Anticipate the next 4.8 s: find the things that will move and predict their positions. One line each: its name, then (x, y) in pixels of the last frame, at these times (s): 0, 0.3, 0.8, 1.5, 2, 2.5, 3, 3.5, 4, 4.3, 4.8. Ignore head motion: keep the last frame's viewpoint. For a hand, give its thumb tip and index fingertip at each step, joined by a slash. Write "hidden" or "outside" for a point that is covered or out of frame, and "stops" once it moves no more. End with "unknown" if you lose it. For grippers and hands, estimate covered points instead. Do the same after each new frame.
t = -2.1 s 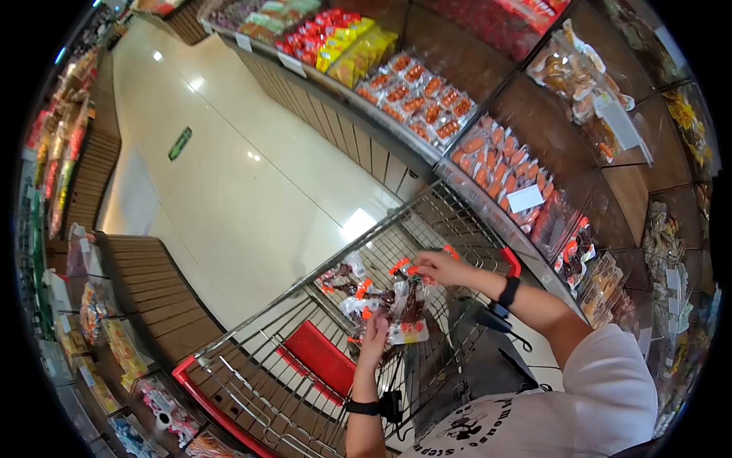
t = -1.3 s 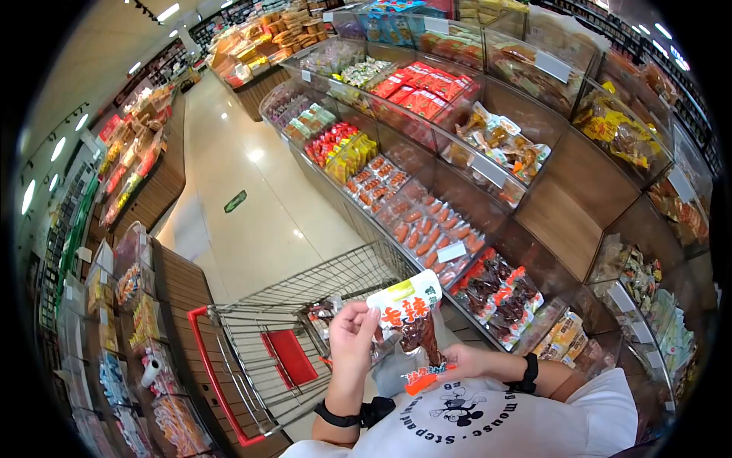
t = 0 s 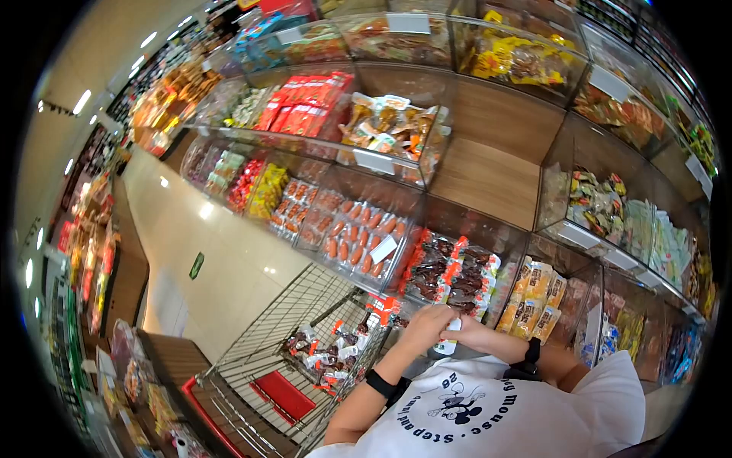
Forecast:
vacuum-packed dark meat snack with white and orange ends: (446, 334) (427, 293) (426, 290) (379, 274) hidden hidden hidden hidden hidden hidden hidden
vacuum-packed dark meat snack with white and orange ends: hidden hidden hidden (330, 329) (333, 334) (334, 342) (301, 318) (334, 335) (446, 325) (470, 321) (453, 292)
left hand: (448, 327)/(454, 317) (461, 306)/(475, 294) (351, 376)/(355, 368) (314, 360)/(314, 356) (322, 360)/(321, 355) (316, 365)/(317, 364) (286, 334)/(294, 323) (325, 366)/(326, 342) (421, 366)/(432, 366) (447, 364)/(457, 361) (456, 293)/(457, 288)
right hand: (440, 336)/(439, 327) (459, 305)/(453, 305) (439, 293)/(447, 296) (381, 299)/(374, 291) (330, 324)/(326, 321) (332, 331)/(333, 329) (307, 353)/(304, 349) (355, 301)/(355, 283) (466, 289)/(462, 287) (488, 288)/(485, 282) (465, 309)/(467, 296)

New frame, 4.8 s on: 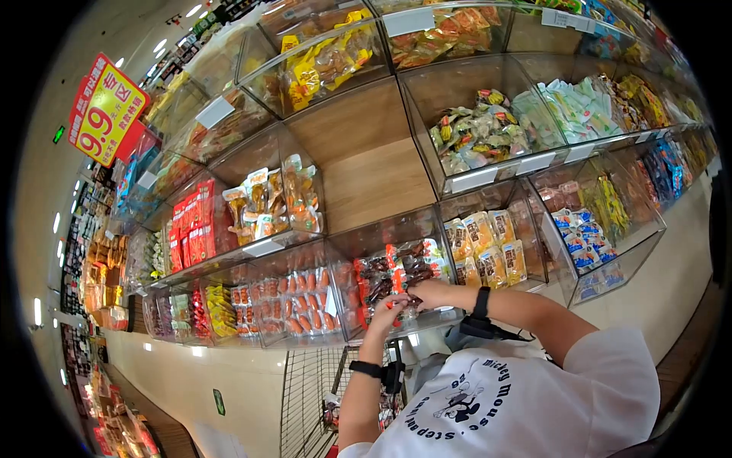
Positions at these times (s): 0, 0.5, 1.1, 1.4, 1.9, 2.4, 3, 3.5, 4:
vacuum-packed dark meat snack with white and orange ends: (403, 302) (417, 295) (413, 300) (408, 299) (406, 301) (406, 301) (363, 319) (385, 301) (386, 310)
left hand: (404, 302)/(404, 296) (408, 314)/(404, 300) (399, 309)/(394, 299) (400, 315)/(393, 300) (387, 314)/(386, 311) (391, 309)/(389, 303) (346, 319)/(347, 316) (370, 299)/(364, 289) (349, 365)/(347, 357)
right hand: (419, 311)/(415, 298) (429, 295)/(430, 294) (433, 300)/(433, 301) (425, 303)/(427, 301) (424, 300)/(422, 291) (429, 293)/(429, 292) (394, 297)/(389, 287) (401, 302)/(401, 296) (403, 309)/(401, 300)

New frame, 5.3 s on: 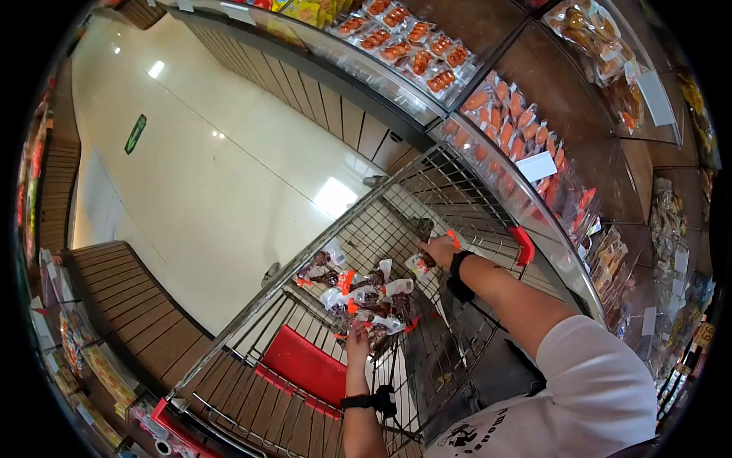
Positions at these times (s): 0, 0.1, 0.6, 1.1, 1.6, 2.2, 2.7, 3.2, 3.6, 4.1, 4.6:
vacuum-packed dark meat snack with white and orange ends: (432, 256) (432, 256) (423, 271) (641, 344) (682, 313) (667, 297) (640, 220) (596, 193) (599, 192) (595, 191) hidden
left hand: (364, 331)/(362, 323) (364, 330)/(363, 323) (394, 324)/(390, 315) (623, 350)/(618, 333) (669, 317)/(664, 331) (660, 281)/(658, 283) (637, 231)/(644, 213) (591, 207)/(594, 188) (594, 204)/(594, 181) (622, 261)/(616, 248) (376, 318)/(369, 314)
right hand: (442, 254)/(421, 243) (443, 252)/(422, 240) (435, 280)/(438, 272) (631, 351)/(635, 336) (684, 294)/(679, 288) (668, 271)/(673, 257) (626, 229)/(622, 225) (591, 196)/(584, 198) (595, 194)/(587, 199) (601, 230)/(599, 227) (556, 296)/(554, 286)

